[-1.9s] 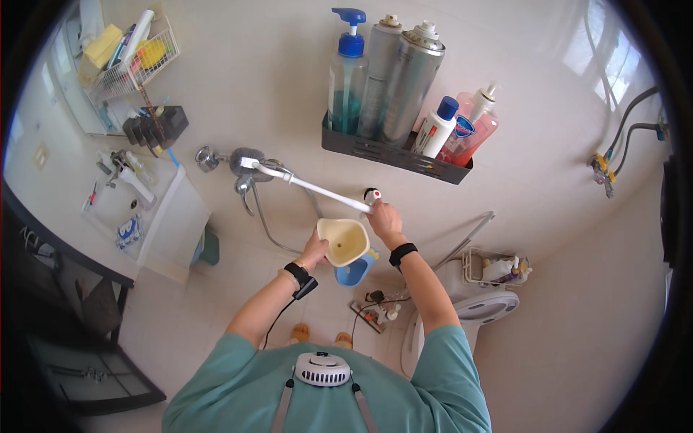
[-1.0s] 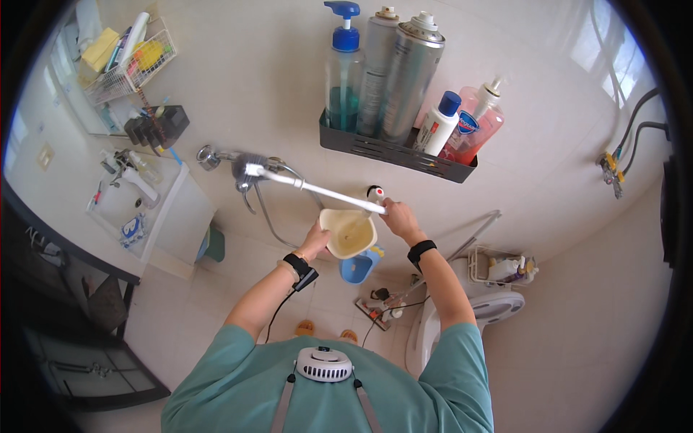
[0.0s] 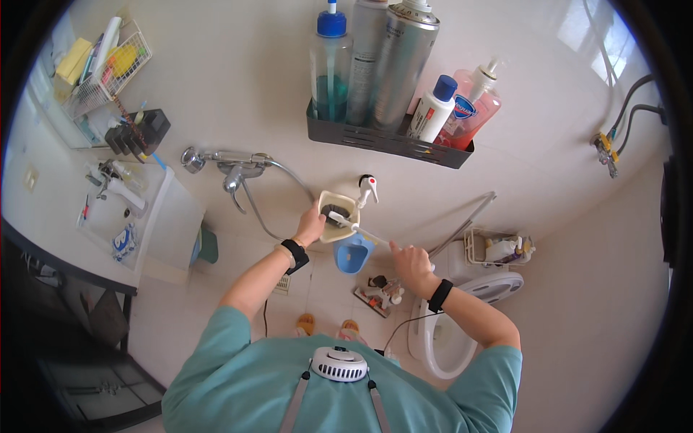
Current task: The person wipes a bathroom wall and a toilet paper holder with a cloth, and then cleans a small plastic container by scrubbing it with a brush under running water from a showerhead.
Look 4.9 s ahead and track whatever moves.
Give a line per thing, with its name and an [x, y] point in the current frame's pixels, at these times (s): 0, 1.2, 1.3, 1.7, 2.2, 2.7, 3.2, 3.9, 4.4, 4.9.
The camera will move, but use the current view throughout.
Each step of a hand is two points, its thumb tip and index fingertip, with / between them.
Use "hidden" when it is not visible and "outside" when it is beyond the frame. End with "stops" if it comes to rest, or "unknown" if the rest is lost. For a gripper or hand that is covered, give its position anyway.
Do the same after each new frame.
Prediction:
cream plastic container: [338, 216] [349, 232] [351, 231] [347, 230] [347, 236] [359, 232] [349, 235] [349, 237] [339, 237] [343, 242]
white long-handled scrub brush: [374, 238] [387, 248] [385, 247] [371, 256] [374, 256] [360, 264] [363, 261] [364, 264] [364, 267] [359, 268]
left hand: [323, 214]/[322, 196] [334, 223]/[338, 202] [336, 223]/[341, 200] [336, 221]/[339, 199] [332, 237]/[334, 215] [340, 241]/[339, 220] [333, 243]/[335, 220] [330, 245]/[333, 224] [327, 249]/[322, 228] [330, 255]/[333, 248]
right hand: [402, 257]/[393, 240] [406, 268]/[401, 251] [404, 265]/[396, 246] [382, 274]/[380, 267] [388, 260]/[378, 258] [362, 278]/[362, 269] [375, 286]/[373, 273] [377, 284]/[373, 268] [376, 287]/[374, 285] [370, 307]/[373, 291]

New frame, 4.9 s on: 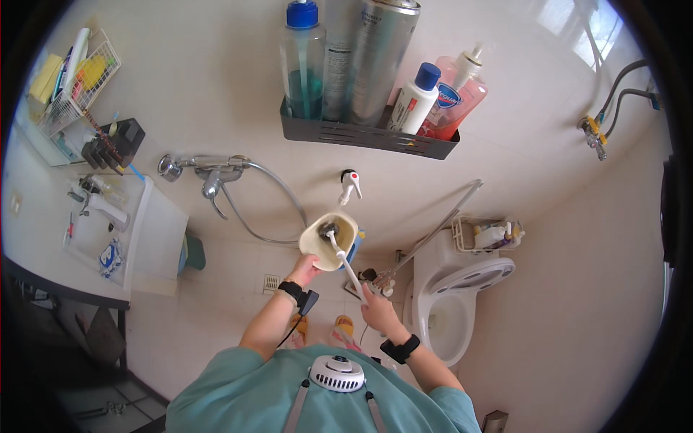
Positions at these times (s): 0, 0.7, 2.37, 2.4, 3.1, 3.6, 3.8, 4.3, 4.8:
cream plastic container: [329, 240] [325, 232] [326, 240] [328, 242] [322, 247] [323, 222] [318, 223] [330, 224] [331, 233]
white long-handled scrub brush: [348, 266] [346, 264] [349, 267] [351, 267] [354, 265] [342, 254] [336, 254] [353, 253] [373, 241]
left hand: [318, 254]/[320, 247] [323, 253]/[322, 238] [319, 252]/[317, 233] [319, 253]/[318, 234] [311, 242]/[316, 230] [310, 215]/[315, 202] [309, 218]/[312, 201] [314, 219]/[318, 201] [317, 230]/[320, 213]
right hand: [363, 304]/[364, 288] [370, 299]/[366, 277] [373, 302]/[368, 281] [376, 302]/[371, 282] [376, 279]/[377, 273] [373, 284]/[375, 280] [355, 278]/[358, 286] [377, 275]/[378, 264] [395, 248]/[398, 246]

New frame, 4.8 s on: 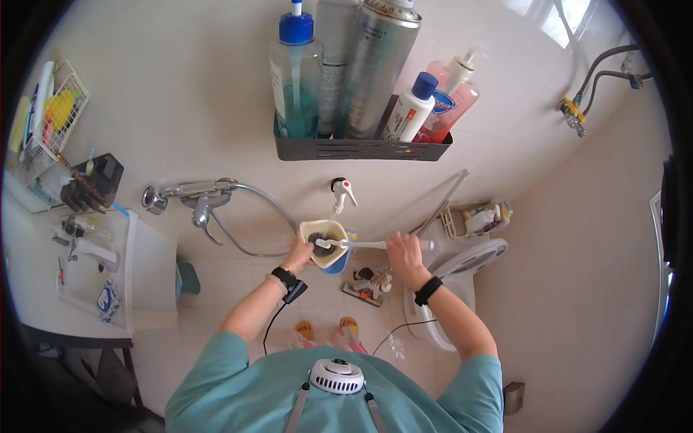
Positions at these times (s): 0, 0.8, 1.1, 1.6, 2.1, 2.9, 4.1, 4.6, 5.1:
cream plastic container: [324, 242] [311, 241] [311, 244] [318, 245] [309, 245] [328, 271] [493, 299] [495, 290] [472, 290]
white long-handled scrub brush: [368, 245] [355, 224] [354, 223] [355, 224] [345, 229] [398, 296] [449, 372] [450, 375] [455, 372]
left hand: [310, 242]/[310, 224] [304, 243]/[298, 225] [302, 246]/[295, 226] [307, 248]/[297, 226] [304, 243]/[292, 226] [319, 275]/[316, 253] [469, 312]/[492, 302] [468, 302]/[491, 300] [460, 289]/[463, 280]
right hand: [391, 248]/[393, 246] [354, 205]/[361, 204] [355, 202]/[361, 202] [355, 203]/[361, 205] [343, 211]/[344, 214] [418, 317]/[419, 305] [437, 391]/[434, 390] [438, 393]/[435, 392] [443, 385]/[440, 383]

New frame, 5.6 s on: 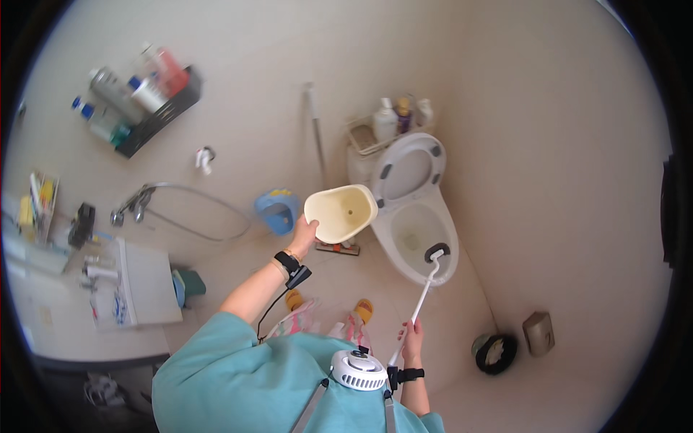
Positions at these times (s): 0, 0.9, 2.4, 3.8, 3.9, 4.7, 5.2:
cream plastic container: [341, 213] [277, 225] [272, 206] [265, 202] [263, 204] [267, 230] [283, 225]
white long-handled scrub brush: [422, 298] [282, 246] [273, 222] [267, 215] [259, 219] [267, 252] [284, 244]
left hand: [318, 219]/[318, 210] [259, 238]/[262, 227] [258, 226]/[264, 213] [252, 220]/[262, 213] [252, 224]/[262, 218] [250, 234]/[259, 226] [274, 210]/[275, 211]
right hand: [409, 320]/[409, 315] [288, 272]/[293, 265] [289, 256]/[286, 237] [279, 237]/[275, 223] [261, 224]/[262, 221] [266, 260]/[273, 255] [284, 253]/[289, 249]

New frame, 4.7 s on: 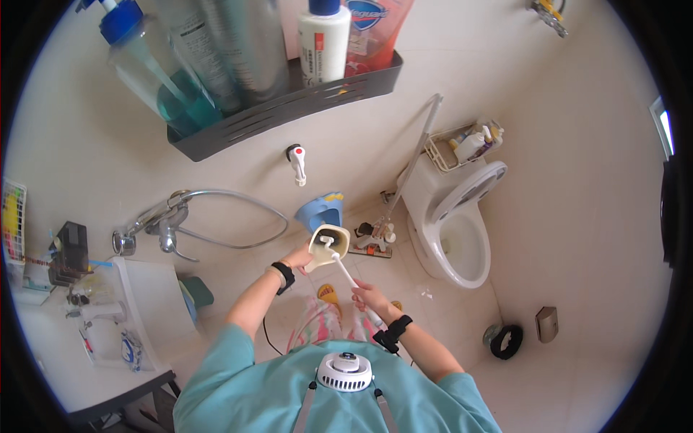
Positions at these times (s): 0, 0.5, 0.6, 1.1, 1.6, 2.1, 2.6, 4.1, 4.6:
cream plastic container: [328, 245] [328, 234] [330, 230] [330, 227] [328, 227] [332, 226] [328, 227] stops
white long-handled scrub brush: [346, 274] [342, 258] [343, 255] [342, 248] [336, 246] [335, 247] [341, 241] [330, 257] [358, 259]
chrome handheld showerhead: [139, 227] [139, 227] [139, 227] [139, 227] [139, 227] [139, 227] [139, 227] [128, 256] [143, 222]
left hand: [313, 252]/[320, 240] [321, 217]/[320, 217] [321, 214]/[321, 215] [317, 215]/[320, 210] [318, 216]/[320, 212] [318, 215]/[321, 212] [318, 215]/[321, 211] [149, 211]/[151, 216] [161, 211]/[159, 222]
right hand: [353, 285]/[351, 276] [347, 268]/[345, 262] [347, 264]/[345, 259] [347, 249]/[344, 252] [338, 257]/[339, 253] [336, 258]/[337, 253] [337, 247]/[334, 250] [348, 266]/[346, 261] [365, 271]/[363, 261]

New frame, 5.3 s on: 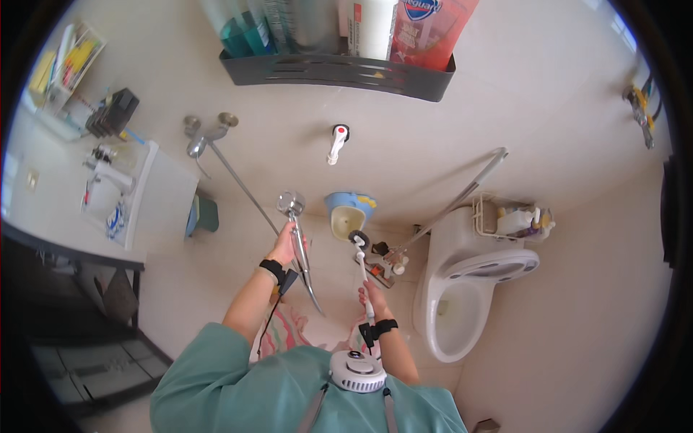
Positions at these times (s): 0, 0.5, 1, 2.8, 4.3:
white long-handled scrub brush: [364, 275] [347, 267] [351, 252] [344, 251] [350, 249]
chrome handheld showerhead: [295, 222] [320, 222] [332, 225] [325, 218] [338, 221]
left hand: [299, 218]/[301, 227] [317, 231]/[322, 230] [327, 233]/[331, 232] [325, 227]/[328, 227] [335, 229]/[338, 229]
right hand: [366, 279]/[364, 275] [345, 274]/[348, 269] [343, 259]/[347, 252] [339, 257]/[342, 256] [348, 254]/[348, 253]

